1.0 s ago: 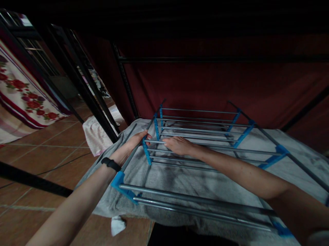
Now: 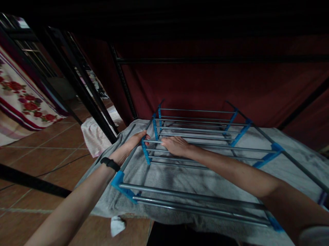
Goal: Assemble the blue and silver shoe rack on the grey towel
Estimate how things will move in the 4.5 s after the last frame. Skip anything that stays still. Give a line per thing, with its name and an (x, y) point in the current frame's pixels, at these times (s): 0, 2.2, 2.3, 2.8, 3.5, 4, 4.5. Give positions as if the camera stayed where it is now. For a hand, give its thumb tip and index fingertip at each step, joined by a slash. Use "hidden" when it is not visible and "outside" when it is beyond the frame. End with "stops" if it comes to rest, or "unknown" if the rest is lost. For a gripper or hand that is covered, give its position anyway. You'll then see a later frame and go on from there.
blue and silver shoe rack: (199, 155) (191, 146) (191, 146) (191, 146) (197, 146) stops
left hand: (148, 131)/(149, 137) (178, 230)/(184, 222) (188, 229)/(195, 223) (214, 211)/(214, 202) (235, 209)/(240, 206) (247, 212)/(249, 209) (248, 213)/(250, 209)
right hand: (162, 145)/(164, 145) (239, 231)/(234, 229) (245, 233)/(239, 231) (253, 228)/(247, 225) (292, 236)/(296, 221) (284, 222)/(280, 211) (285, 221)/(278, 212)

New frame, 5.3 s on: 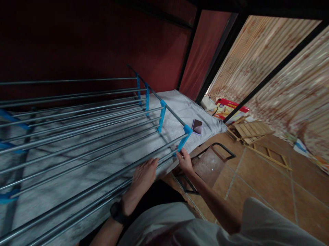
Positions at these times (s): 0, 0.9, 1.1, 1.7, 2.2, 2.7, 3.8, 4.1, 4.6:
blue and silver shoe rack: (87, 137) (88, 137) (88, 137) (90, 138) (90, 137) (91, 137) (91, 137) (90, 138) (95, 143)

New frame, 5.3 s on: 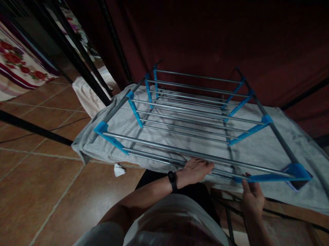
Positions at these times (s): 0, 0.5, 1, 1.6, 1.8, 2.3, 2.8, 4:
blue and silver shoe rack: (188, 126) (188, 126) (188, 126) (182, 118) (181, 118) (181, 118) (180, 118) (183, 120)
left hand: (211, 173)/(209, 171) (212, 174)/(210, 171) (209, 185)/(214, 183) (205, 176)/(214, 173) (209, 172)/(219, 172) (211, 172)/(220, 173) (213, 172)/(219, 173) (206, 174)/(209, 174)
right hand: (243, 180)/(246, 175) (243, 180)/(247, 175) (243, 180)/(246, 174) (242, 179)/(241, 172) (239, 181)/(238, 173) (238, 182)/(236, 177) (237, 182)/(236, 177) (235, 183)/(235, 179)

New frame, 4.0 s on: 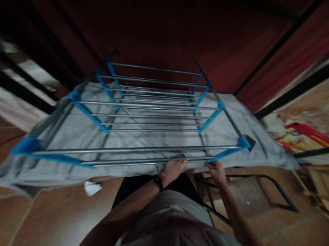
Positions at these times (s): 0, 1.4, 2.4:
blue and silver shoe rack: (154, 118) (158, 121) (160, 124)

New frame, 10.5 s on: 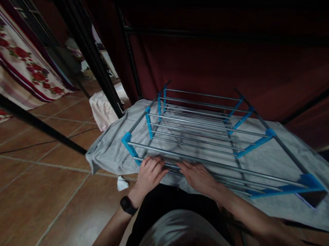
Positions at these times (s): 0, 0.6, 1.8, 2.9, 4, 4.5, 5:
left hand: (164, 170)/(163, 165) (121, 143)/(134, 149) (125, 143)/(134, 148) (126, 143)/(134, 146) (124, 143)/(136, 150) (125, 143)/(137, 150) (126, 143)/(135, 146)
right hand: (184, 172)/(176, 168) (178, 173)/(174, 169) (144, 160)/(137, 155) (146, 160)/(143, 159) (146, 158)/(143, 159) (145, 159)/(143, 158) (154, 170)/(145, 157)

